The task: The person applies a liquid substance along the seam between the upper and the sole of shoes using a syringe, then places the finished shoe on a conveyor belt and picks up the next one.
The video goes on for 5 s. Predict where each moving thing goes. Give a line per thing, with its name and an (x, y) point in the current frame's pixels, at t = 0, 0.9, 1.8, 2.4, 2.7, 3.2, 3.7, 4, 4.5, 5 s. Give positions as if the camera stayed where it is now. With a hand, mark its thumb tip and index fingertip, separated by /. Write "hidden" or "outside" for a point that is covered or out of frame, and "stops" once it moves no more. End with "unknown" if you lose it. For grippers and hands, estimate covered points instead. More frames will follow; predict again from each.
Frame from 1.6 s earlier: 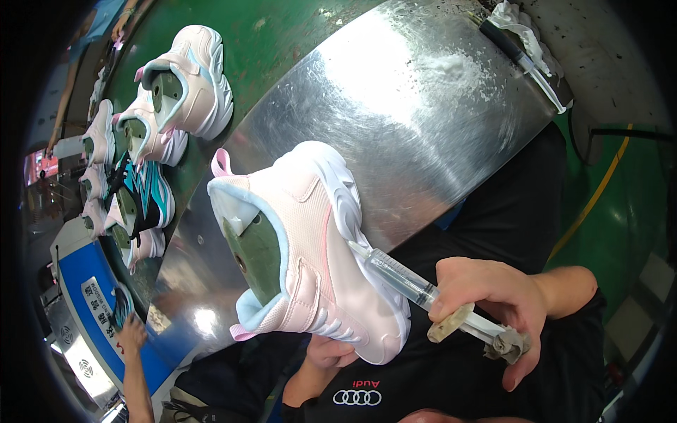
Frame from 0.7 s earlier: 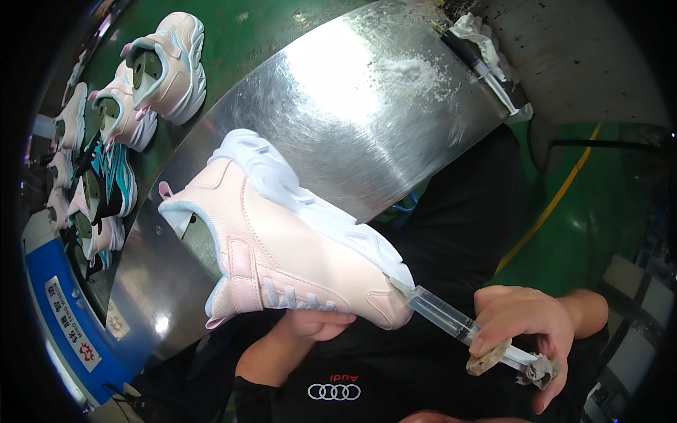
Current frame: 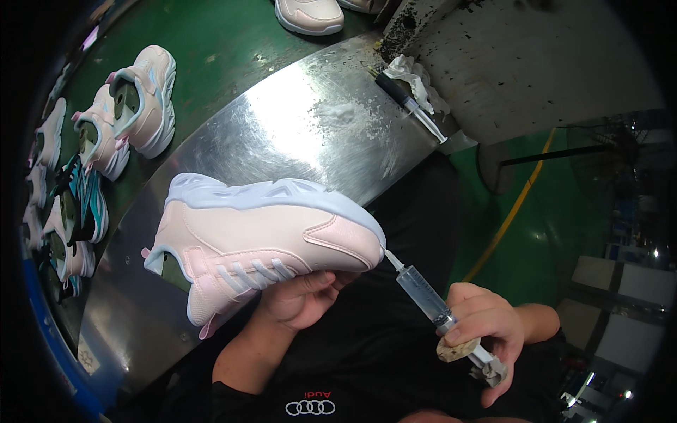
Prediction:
clear syringe with wrapped plunger: (444, 319) (399, 312) (432, 225) (401, 193) (384, 199) (378, 182) (380, 187) (403, 183) (298, 247) (269, 251)
pink sneaker with pale blue sole: (259, 245) (261, 211) (227, 259) outside stops
pink sneaker with pale blue sole: (145, 102) (145, 102) (145, 102) (145, 102) (165, 74) (165, 202) (190, 213) (174, 217) (166, 273) (159, 297)
left hand: (328, 278)/(329, 220) (326, 251)/(331, 217) (270, 338)/(273, 274) (212, 117)/(203, 110) (177, 99)/(138, 87) (186, 283)/(131, 242) (143, 148)/(153, 150) (132, 176)/(153, 123) (188, 266)/(152, 187) (213, 283)/(158, 200)
right hand: (482, 407)/(447, 343) (390, 370)/(384, 338) (412, 307)/(427, 232) (387, 268)/(396, 198) (379, 274)/(382, 197) (380, 253)/(376, 180) (383, 243)/(369, 165) (458, 279)/(394, 168) (621, 267)/(341, 234) (602, 274)/(257, 249)

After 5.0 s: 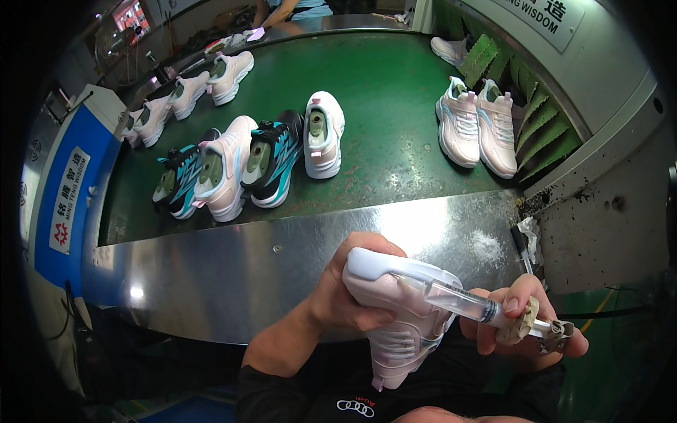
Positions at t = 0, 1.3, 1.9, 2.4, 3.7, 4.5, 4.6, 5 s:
clear syringe with wrapped plunger: (491, 312) (481, 299) (472, 305) (469, 315) (469, 344) (442, 339) (439, 341) (444, 339)
pink sneaker with pale blue sole: (400, 312) (379, 285) (372, 279) (366, 279) (337, 286) (292, 302) (294, 305) (323, 319)
left hand: (390, 319)/(387, 249) (361, 266)/(373, 219) (343, 244)/(360, 210) (323, 232)/(353, 210) (294, 213)/(326, 210) (230, 310)/(239, 292) (236, 331)/(245, 307) (296, 386)/(301, 349)
right hand: (592, 344)/(507, 307) (561, 348)/(494, 296) (544, 354)/(479, 304) (535, 363)/(477, 316) (520, 388)/(475, 346) (458, 398)/(445, 339) stops

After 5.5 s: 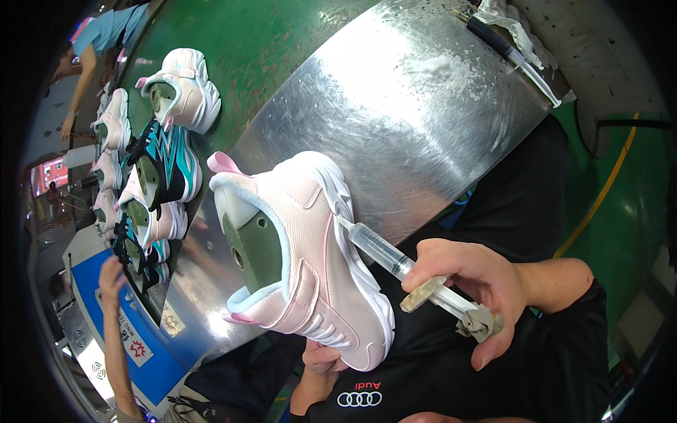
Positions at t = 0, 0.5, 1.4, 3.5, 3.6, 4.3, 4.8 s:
clear syringe with wrapped plunger: (415, 275) (412, 304) (492, 366) (502, 340) (501, 341) (496, 336) (495, 337)
pink sneaker with pale blue sole: (309, 259) (304, 262) (319, 263) (334, 221) stops
left hand: (334, 354)/(335, 295) (346, 347)/(354, 292) (386, 330)/(399, 279) (409, 283)/(446, 231) (408, 283)/(445, 231) (404, 287)/(445, 236) (406, 288)/(447, 239)
right hand: (469, 375)/(403, 281) (471, 401)/(400, 315) outside/(486, 390) (477, 390)/(479, 369) (476, 389)/(479, 369) (473, 375)/(473, 364) (473, 376)/(473, 365)

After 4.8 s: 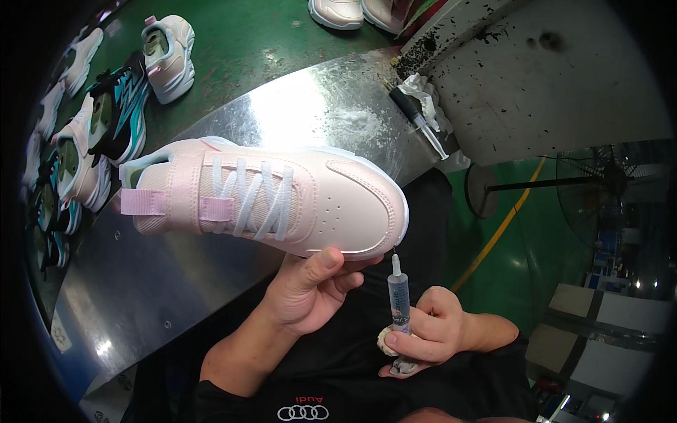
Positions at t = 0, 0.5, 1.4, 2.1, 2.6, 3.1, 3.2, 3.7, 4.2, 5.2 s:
clear syringe with wrapped plunger: (400, 316) (399, 317) (397, 214) (385, 152) (379, 166) (416, 140) (423, 141) (402, 184) (395, 164) (340, 155)
pink sneaker with pale blue sole: (267, 198) (267, 198) (227, 205) (328, 4) stops
pink sneaker with pale blue sole: (169, 58) (169, 58) (169, 58) (199, 36) (201, 65) (197, 203) (197, 203) (222, 184) (257, 208) (266, 222)
left hand: (326, 249)/(353, 224) (326, 247)/(353, 223) (242, 308)/(236, 239) (200, 60)/(165, 44) (179, 79)/(170, 48) (171, 265)/(132, 214) (134, 198)/(128, 173) (183, 110)/(195, 97) (210, 204)/(201, 137) (223, 230)/(200, 146)
right hand: (388, 362)/(387, 338) (387, 364)/(386, 338) (380, 287)/(391, 217) (405, 197)/(391, 162) (397, 221)/(381, 178) (463, 133)/(414, 128) (468, 136)/(421, 129) (411, 238)/(394, 174) (559, 188)/(412, 139) (541, 157)/(360, 128)

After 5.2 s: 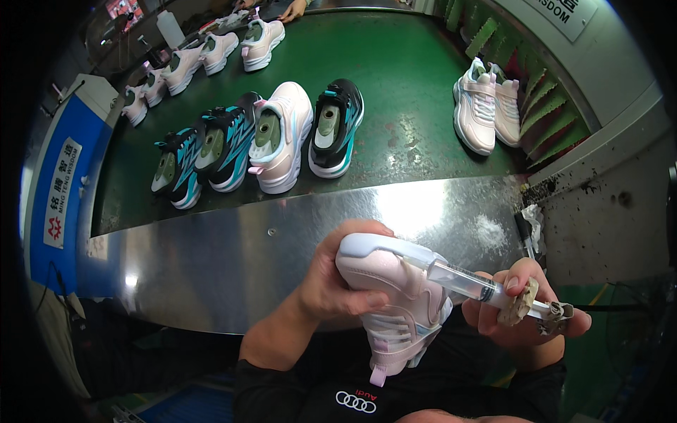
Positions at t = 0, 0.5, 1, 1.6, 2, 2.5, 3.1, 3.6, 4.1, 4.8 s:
clear syringe with wrapped plunger: (497, 296) (493, 295) (478, 304) (468, 316) (467, 324) (467, 337) (462, 342) (455, 346) (437, 340) (434, 343)
pink sneaker with pale blue sole: (397, 301) (379, 285) (367, 279) (363, 276) (361, 275) (353, 274) (349, 276) (332, 286) (297, 300) (312, 312)
left hand: (382, 305)/(384, 234) (358, 268)/(357, 208) (337, 243)/(357, 204) (322, 228)/(348, 200) (308, 221)/(342, 199) (300, 205)/(333, 192) (300, 199)/(330, 191) (273, 223)/(298, 218) (232, 298)/(238, 281) (300, 380)/(300, 340)
right hand: (592, 321)/(516, 288) (567, 339)/(499, 288) (544, 356)/(479, 301) (529, 371)/(474, 316) (527, 377)/(473, 325) (525, 385)/(472, 337) (511, 391)/(467, 345) (493, 400)/(463, 348) (455, 400)/(446, 342) (442, 403)/(438, 343)

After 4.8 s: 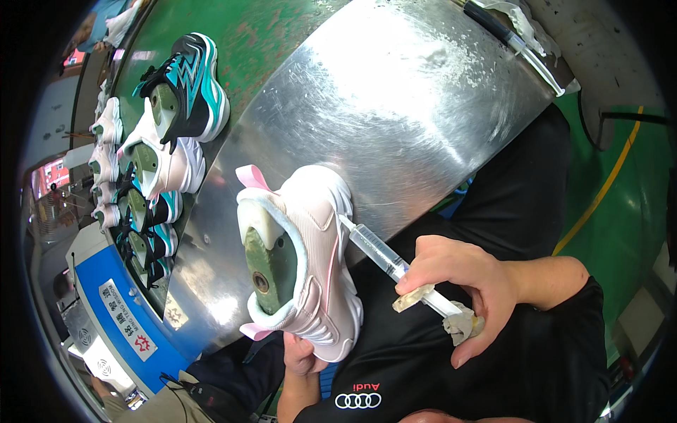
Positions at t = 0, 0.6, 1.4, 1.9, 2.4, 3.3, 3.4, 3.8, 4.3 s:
clear syringe with wrapped plunger: (408, 278) (399, 296) (437, 344) (496, 369) (522, 368) (493, 344) (490, 341) (486, 336) (482, 333)
pink sneaker with pale blue sole: (303, 262) (305, 259) (311, 252) (325, 250) (329, 248) (324, 215) (322, 214) (319, 212) (313, 216)
left hand: (310, 346)/(307, 297) (330, 343)/(342, 292) (354, 333)/(371, 297) (392, 317)/(402, 256) (403, 295)/(416, 215) (403, 268)/(413, 221) (402, 267)/(412, 222) (398, 270)/(414, 221) (380, 273)/(421, 217)
right hand: (449, 361)/(402, 287) (454, 387)/(393, 314) outside/(423, 359) outside/(486, 401) outside/(511, 407) (473, 402)/(472, 376) (470, 395)/(466, 373) (464, 386)/(462, 366) (464, 376)/(460, 361)

